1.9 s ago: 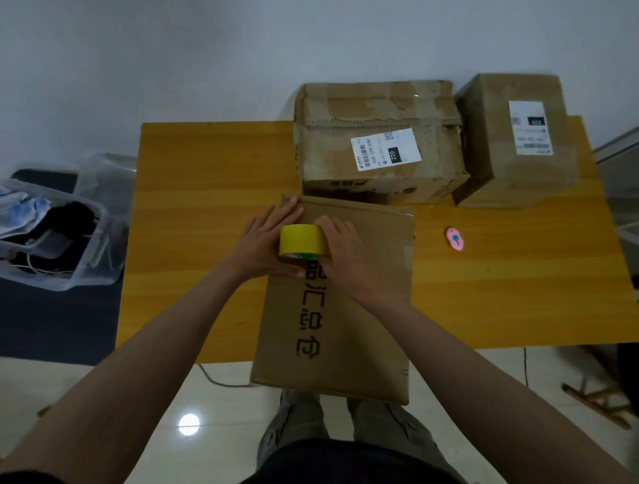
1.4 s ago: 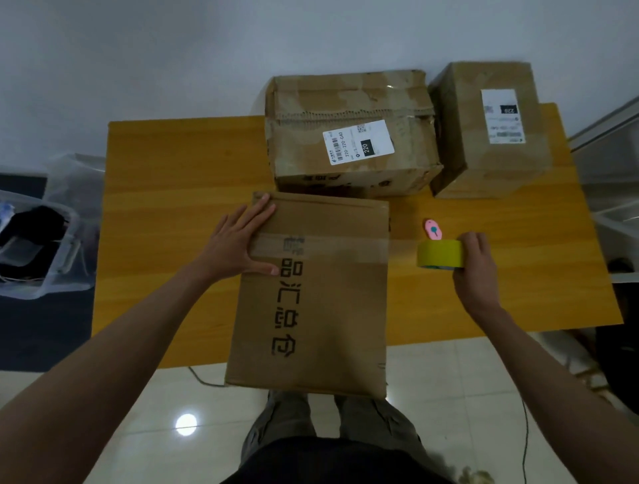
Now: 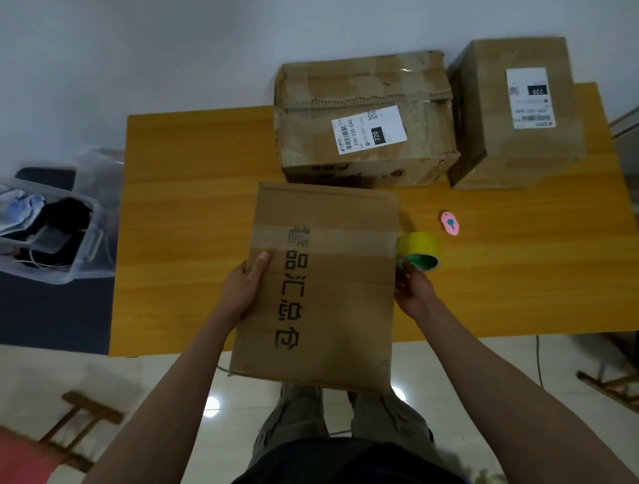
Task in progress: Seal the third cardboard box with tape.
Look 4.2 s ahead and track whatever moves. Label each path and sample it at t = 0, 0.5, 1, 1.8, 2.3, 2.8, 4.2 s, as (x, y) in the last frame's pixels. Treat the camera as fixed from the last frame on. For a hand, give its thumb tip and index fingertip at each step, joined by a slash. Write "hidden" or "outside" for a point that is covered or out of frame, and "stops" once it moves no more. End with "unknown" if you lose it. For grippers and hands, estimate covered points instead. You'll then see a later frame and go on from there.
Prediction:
flat cardboard box with black Chinese lettering: (319, 284) (319, 282) (347, 267) (288, 278) stops
yellow tape roll: (418, 250) (416, 247) (409, 185) (308, 174) (364, 188) (356, 198) (364, 199)
left hand: (268, 251)/(267, 263) (262, 252)/(268, 275) (270, 248)/(279, 264) (267, 242)/(251, 156) (263, 244)/(250, 158) (314, 234)/(268, 170) (379, 181)/(363, 192)
right hand: (400, 264)/(394, 264) (393, 260)/(388, 260) (405, 203)/(409, 186) (329, 175)/(324, 144) (397, 196)/(378, 164) (381, 209)/(368, 182) (445, 228)/(442, 222)

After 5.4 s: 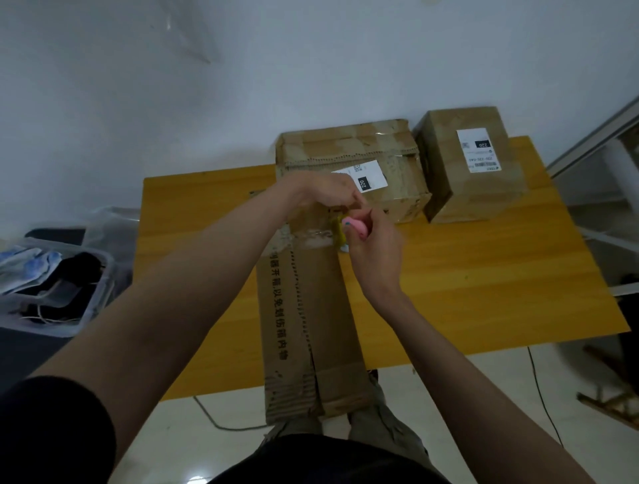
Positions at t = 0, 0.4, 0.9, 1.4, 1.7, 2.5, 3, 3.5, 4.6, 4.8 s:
yellow tape roll: (342, 232) (347, 226) (353, 219) (356, 231) (356, 238) (376, 225) (381, 233) (379, 235) (384, 257) (381, 253)
small pink cutter: (355, 228) (345, 224) (346, 235) (400, 233) (387, 234) (406, 251) (411, 260) (410, 261) hidden hidden
left hand: (346, 207)/(362, 224) (334, 210)/(345, 224) (349, 209)/(361, 226) (362, 218)/(363, 222) (359, 223)/(366, 223) (382, 229)/(373, 183) (390, 237)/(381, 202) (361, 213)/(366, 211) (361, 242)/(363, 243) (360, 239)/(360, 241)
right hand: (348, 223)/(350, 221) (339, 220)/(343, 214) (346, 235)/(343, 223) (388, 235)/(386, 212) (364, 249)/(370, 243) (378, 259)/(392, 253) (382, 264)/(395, 262) (381, 265)/(393, 260) (390, 273)/(387, 271) (390, 269)/(389, 269)

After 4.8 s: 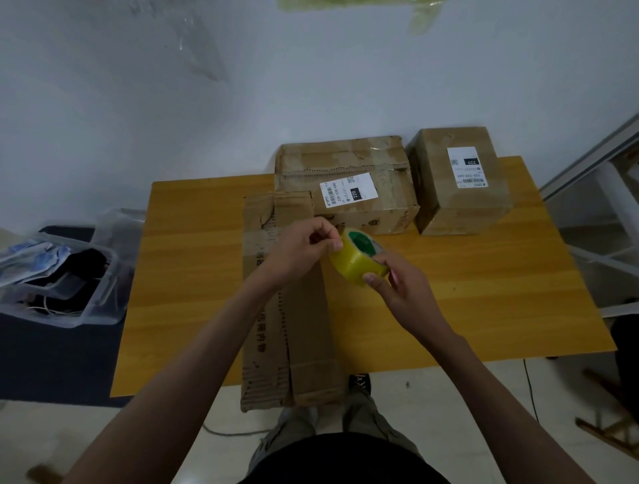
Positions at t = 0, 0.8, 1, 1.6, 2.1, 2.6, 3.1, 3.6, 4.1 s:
flat cardboard box with black Chinese lettering: (289, 297) (289, 297) (289, 297) (289, 297) (289, 297) (289, 297) (287, 293) (274, 294) (236, 299)
yellow tape roll: (358, 255) (362, 279) (370, 280) (375, 308) (390, 350) (381, 362) (373, 359) (345, 359) (222, 369)
small pink cutter: hidden (391, 281) (405, 288) (406, 304) (408, 320) (379, 337) (380, 335) (365, 336) (264, 352)
left hand: (340, 242)/(340, 243) (350, 241)/(351, 245) (343, 238)/(342, 241) (312, 293)/(306, 297) (263, 358)/(254, 363) (267, 368)/(253, 372) (270, 372)/(226, 344) (314, 322)/(246, 281) (202, 331)/(164, 304)
right hand: (365, 270)/(366, 271) (365, 277)/(379, 293) (378, 282)/(388, 294) (372, 305)/(399, 306) (375, 351)/(412, 335) (345, 367)/(387, 348) (350, 362)/(387, 347) (343, 385)/(340, 349) (238, 387)/(235, 345)

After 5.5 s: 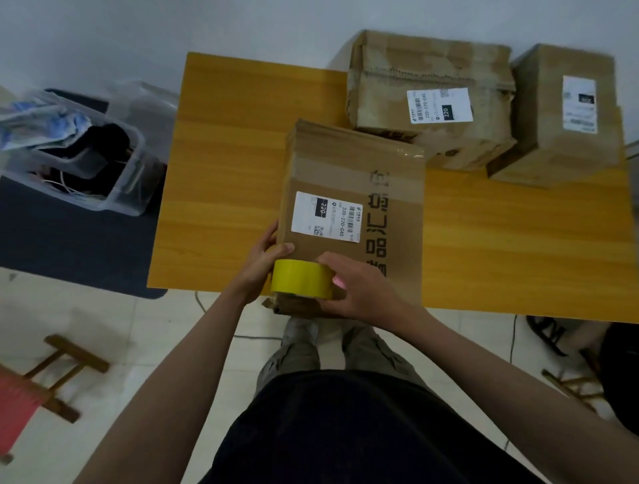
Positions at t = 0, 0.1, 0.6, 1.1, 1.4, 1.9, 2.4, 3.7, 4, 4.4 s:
flat cardboard box with black Chinese lettering: (351, 220) (358, 215) (360, 213) (359, 215) (359, 216) (362, 215) (364, 215) stops
yellow tape roll: (303, 279) (311, 275) (363, 273) (342, 270) (345, 271) (432, 279) (488, 278) (459, 291) stops
small pink cutter: (338, 282) (346, 279) (392, 278) (369, 277) (372, 279) (456, 285) (505, 280) hidden (477, 280) (467, 252)
left hand: (297, 248)/(285, 221) (303, 245)/(291, 218) (306, 239)/(298, 212) (294, 245)/(278, 236) (302, 246)/(285, 239) (304, 249)/(295, 240) (303, 250)/(294, 243) (401, 313)/(370, 265) (405, 311)/(370, 257) (422, 315)/(387, 258)
right hand: (314, 301)/(313, 264) (321, 299)/(322, 263) (366, 298)/(364, 257) (347, 291)/(346, 255) (354, 291)/(352, 255) (436, 296)/(443, 268) (495, 288)/(493, 265) (446, 300)/(451, 280) (460, 304)/(464, 282) (464, 259)/(468, 245)

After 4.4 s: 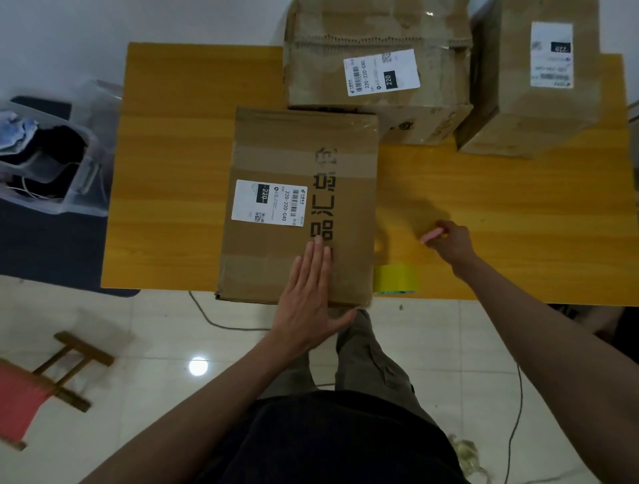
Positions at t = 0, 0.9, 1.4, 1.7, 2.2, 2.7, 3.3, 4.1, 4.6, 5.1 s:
flat cardboard box with black Chinese lettering: (301, 205) (301, 207) (297, 209) (317, 204) (312, 185) (255, 186) (245, 197) (228, 195) (176, 204) outside
yellow tape roll: (395, 279) (396, 279) (392, 276) (427, 271) (325, 269) (229, 267) (364, 281) (310, 282) (251, 271) (310, 65)
small pink cutter: (432, 236) (419, 224) stops
left hand: (360, 308)/(324, 248) (244, 236)/(245, 252) (233, 238)/(239, 259) (254, 244)/(263, 259) (254, 232)/(257, 239) (241, 305)/(237, 227) (223, 299)/(222, 230) (308, 246)/(244, 163) (201, 223)/(126, 143) (227, 4)/outside
right hand: (429, 243)/(436, 227) (388, 275)/(389, 263) (379, 271)/(369, 263) (412, 258)/(400, 259) (337, 271)/(350, 244) (234, 274)/(261, 228) (396, 275)/(373, 252) (340, 286)/(323, 261) (264, 261)/(266, 241) (343, 76)/(360, 50)

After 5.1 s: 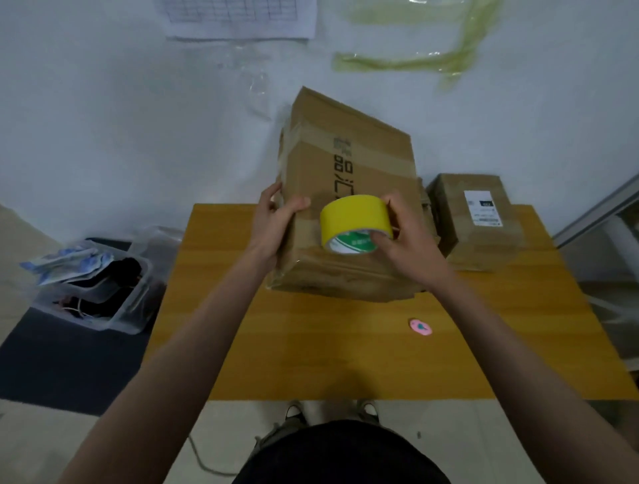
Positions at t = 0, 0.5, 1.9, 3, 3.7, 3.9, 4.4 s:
flat cardboard box with black Chinese lettering: (344, 195) (351, 209) (362, 204) (359, 206) (364, 203) (374, 195) (403, 175)
yellow tape roll: (355, 225) (458, 232) (453, 248) (443, 255) (443, 243) (470, 224) (449, 162)
left hand: (310, 199)/(285, 183) (298, 210)/(306, 214) (314, 206)/(317, 212) (437, 256)/(419, 218) (349, 230)/(309, 225) (348, 228)/(316, 223) (359, 215)/(352, 217)
right hand: (368, 228)/(375, 216) (474, 237)/(464, 213) (466, 255)/(464, 240) (434, 257)/(427, 262) (422, 255)/(413, 256) (448, 238)/(436, 231) (450, 167)/(449, 159)

